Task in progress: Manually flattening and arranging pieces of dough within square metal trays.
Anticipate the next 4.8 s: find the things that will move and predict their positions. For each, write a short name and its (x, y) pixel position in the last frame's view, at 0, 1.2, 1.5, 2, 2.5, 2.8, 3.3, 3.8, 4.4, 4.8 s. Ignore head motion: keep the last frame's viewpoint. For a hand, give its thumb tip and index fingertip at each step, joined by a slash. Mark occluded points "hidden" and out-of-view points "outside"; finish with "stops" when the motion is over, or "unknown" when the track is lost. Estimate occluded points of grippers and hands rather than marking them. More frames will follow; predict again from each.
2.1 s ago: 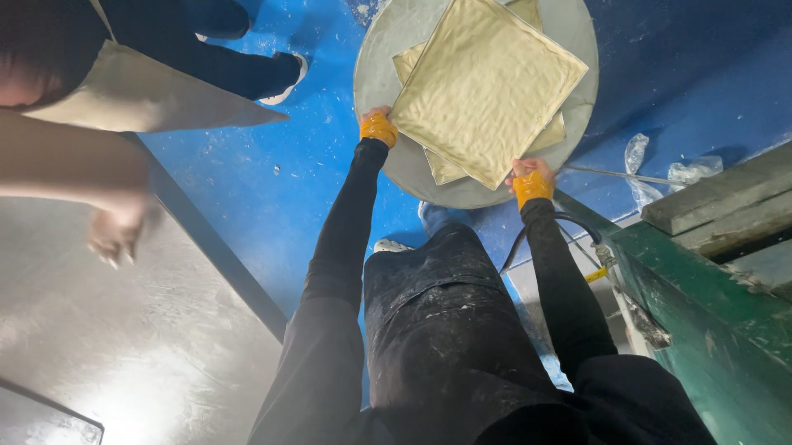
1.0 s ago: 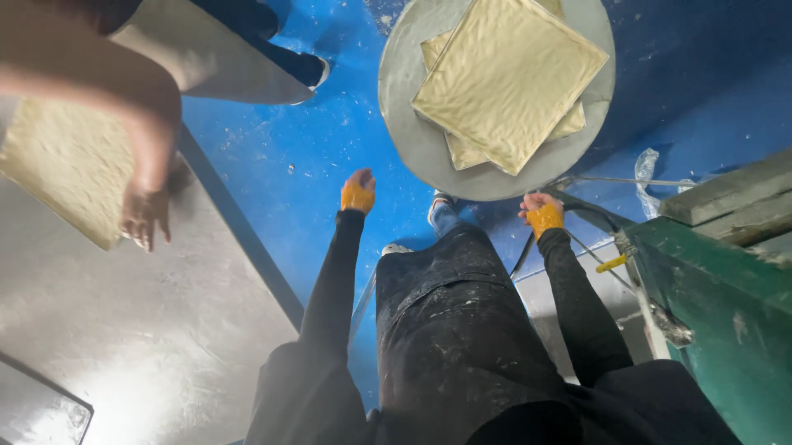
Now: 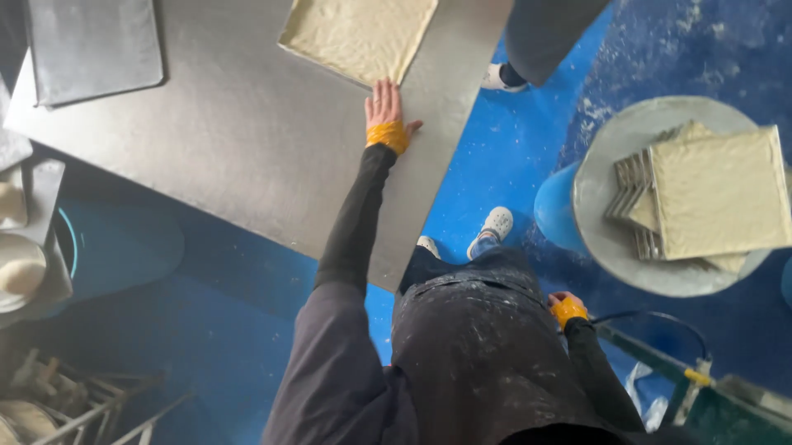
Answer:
square metal tray of dough: (360, 27) (373, 230) (409, 217) (586, 202) (702, 211) (718, 199) (731, 193) (744, 189) (729, 192) (727, 192)
left hand: (419, 122)/(390, 79) (324, 276)/(315, 272) (350, 250)/(346, 244) (513, 188)/(512, 182) (623, 187)/(622, 181) (625, 184)/(628, 177) (633, 188)/(632, 182) (643, 177)/(639, 176) (623, 211)/(617, 208) (619, 212)/(614, 209)
right hand: (548, 295)/(552, 296) (430, 216)/(440, 217) (474, 215)/(480, 221) (645, 240)/(634, 247) (759, 257)/(748, 261) (785, 240)/(776, 242) (786, 232)/(784, 231) (787, 232)/outside (767, 242)/(772, 240) (765, 241)/(769, 240)

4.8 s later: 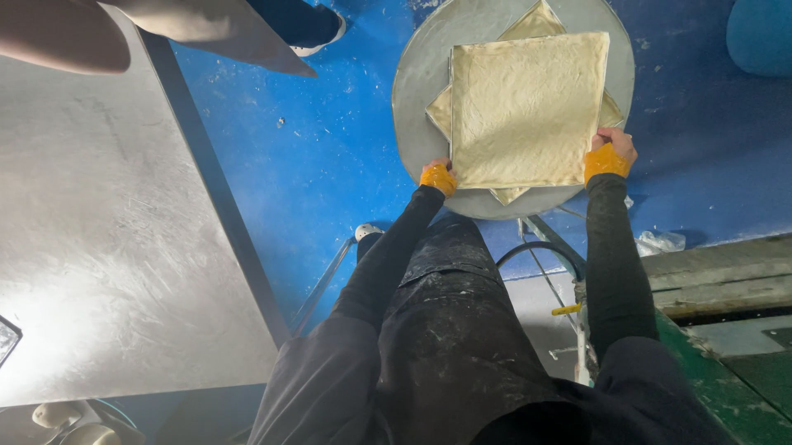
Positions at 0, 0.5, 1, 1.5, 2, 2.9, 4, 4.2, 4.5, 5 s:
square metal tray of dough: (527, 111) (495, 103) stops
square metal tray of dough: hidden hidden hidden hidden hidden outside (132, 235) (151, 208) (155, 210) (148, 307)
square metal tray of dough: hidden hidden hidden hidden hidden outside (100, 397) (101, 394) (98, 395) outside
left hand: (454, 172)/(450, 168) (441, 182)/(436, 177) (342, 263)/(340, 254) (238, 343)/(237, 334) (183, 343)/(188, 338) (165, 334)/(174, 336) (159, 317)/(167, 320) (180, 295)/(185, 300) (176, 299)/(183, 297) (204, 362)/(205, 354)
right hand: (598, 134)/(601, 131) (601, 165)/(610, 158) (508, 228)/(512, 223) (258, 228)/(252, 224) outside outside (204, 327)/(196, 328) (206, 325)/(196, 328) (198, 321)/(191, 324) (174, 288)/(161, 279)

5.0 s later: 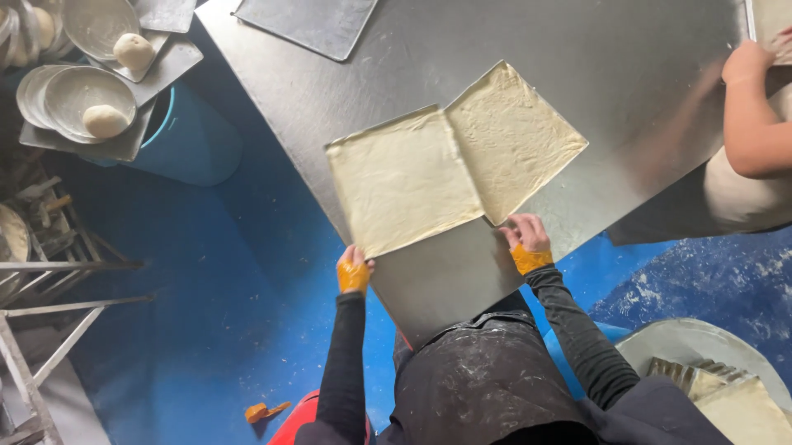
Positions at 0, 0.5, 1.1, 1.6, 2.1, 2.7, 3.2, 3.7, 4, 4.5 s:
square metal tray of dough: (405, 182) (403, 231) (443, 222) (454, 222) (462, 223) (464, 220) (461, 233) (443, 236) (446, 234) (443, 229)
square metal tray of dough: (515, 140) (503, 100) (511, 110) stops
left hand: (358, 249)/(361, 245) (391, 313)/(392, 319) (355, 250)/(354, 251) (379, 268)/(373, 273) (388, 274)/(382, 275) (393, 279)/(387, 279) (454, 325)/(438, 321) (376, 280)/(371, 281) (377, 282)/(369, 285) (390, 286)/(380, 279)
right hand: (502, 231)/(510, 219) (508, 176)/(518, 167) (417, 304)/(393, 263) (392, 296)/(380, 266) (399, 276)/(394, 239) (394, 240)/(402, 199) (396, 282)/(383, 242) (396, 309)/(376, 286) (394, 303)/(382, 261) (393, 285)/(381, 254)

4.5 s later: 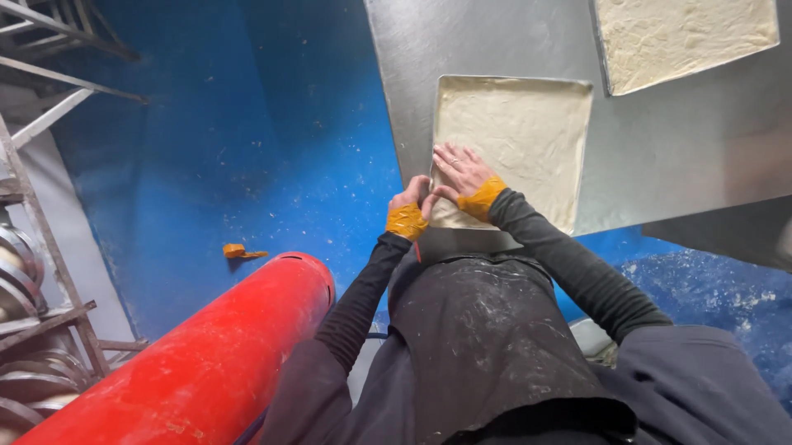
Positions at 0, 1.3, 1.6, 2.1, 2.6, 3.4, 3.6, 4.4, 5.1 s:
square metal tray of dough: (510, 153) (526, 145) (526, 152) (527, 146) (527, 149) (569, 222) (598, 266) (653, 439) (647, 443)
left hand: (435, 193)/(426, 181) (433, 180)/(427, 177) (434, 184)/(428, 180) (434, 183)/(428, 178) (434, 180)/(429, 177) (500, 200)/(501, 194) (545, 233)/(548, 228) (649, 378)/(654, 375) (675, 389)/(686, 394)
right hand: (437, 193)/(436, 154) (466, 199)/(479, 146) (485, 173)/(519, 126) (487, 122)/(537, 78) (589, 146)/(616, 122) (603, 278)/(603, 273) (610, 321)/(612, 317) outside outside

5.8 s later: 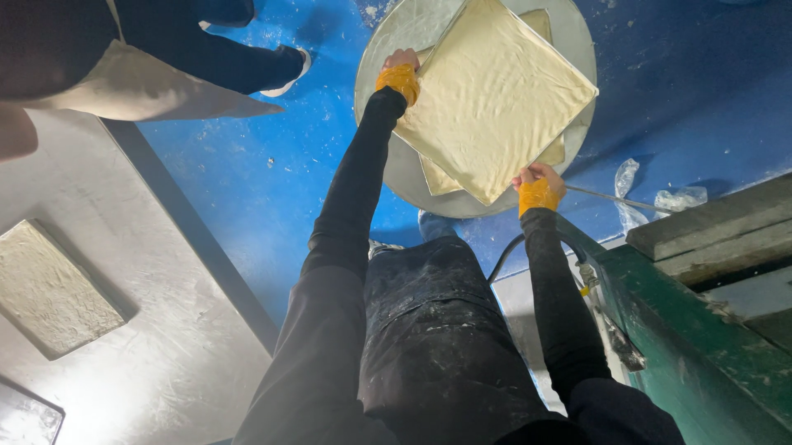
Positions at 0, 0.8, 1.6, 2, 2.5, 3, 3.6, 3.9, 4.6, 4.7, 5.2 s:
square metal tray of dough: (52, 290) (52, 290) (52, 290) (52, 281) (52, 268) (216, 345) (217, 354) (215, 352) (204, 372) stops
left hand: (413, 78)/(415, 65) (321, 218)/(315, 209) (244, 379)/(241, 372) (244, 428)/(242, 425) (269, 423)/(272, 421) (256, 401)/(244, 409) (260, 414)/(239, 424) (261, 414)/(241, 425) (263, 424)/(256, 431) (267, 423)/(259, 431) (269, 421)/(258, 430)
right hand: (524, 168)/(528, 166) (515, 217)/(519, 218) (279, 286)/(277, 280) (124, 333)/(112, 333) (127, 323)/(124, 317) (255, 411)/(238, 409) (260, 419)/(227, 425) (245, 419)/(209, 425) (275, 427)/(247, 434) (276, 423)/(248, 430) (249, 439)/(212, 441)

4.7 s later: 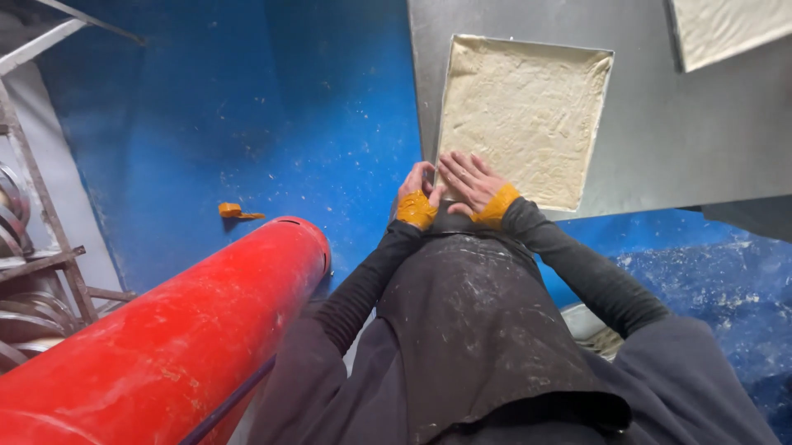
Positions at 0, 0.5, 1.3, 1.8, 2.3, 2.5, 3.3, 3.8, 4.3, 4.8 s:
square metal tray of dough: (523, 124) (521, 116) (523, 136) (530, 127) (544, 123) (545, 124) (553, 122) (552, 125) (552, 124) (540, 133)
left hand: (442, 191)/(433, 174) (439, 189)/(428, 168) (427, 128)/(418, 124) (424, 143)/(418, 140) (442, 169)/(430, 168) (447, 168)/(437, 170) (442, 159)/(431, 156) (450, 148)/(442, 147) (453, 148)/(444, 147) (451, 155)/(444, 151)
right hand: (448, 212)/(441, 165) (430, 161)/(441, 105) (429, 194)/(432, 145) (423, 183)/(445, 128) (440, 166)/(466, 114) (445, 159)/(470, 109) (466, 193)/(459, 152) (458, 168)/(474, 118) (501, 133)/(534, 85) (608, 186)/(620, 179)

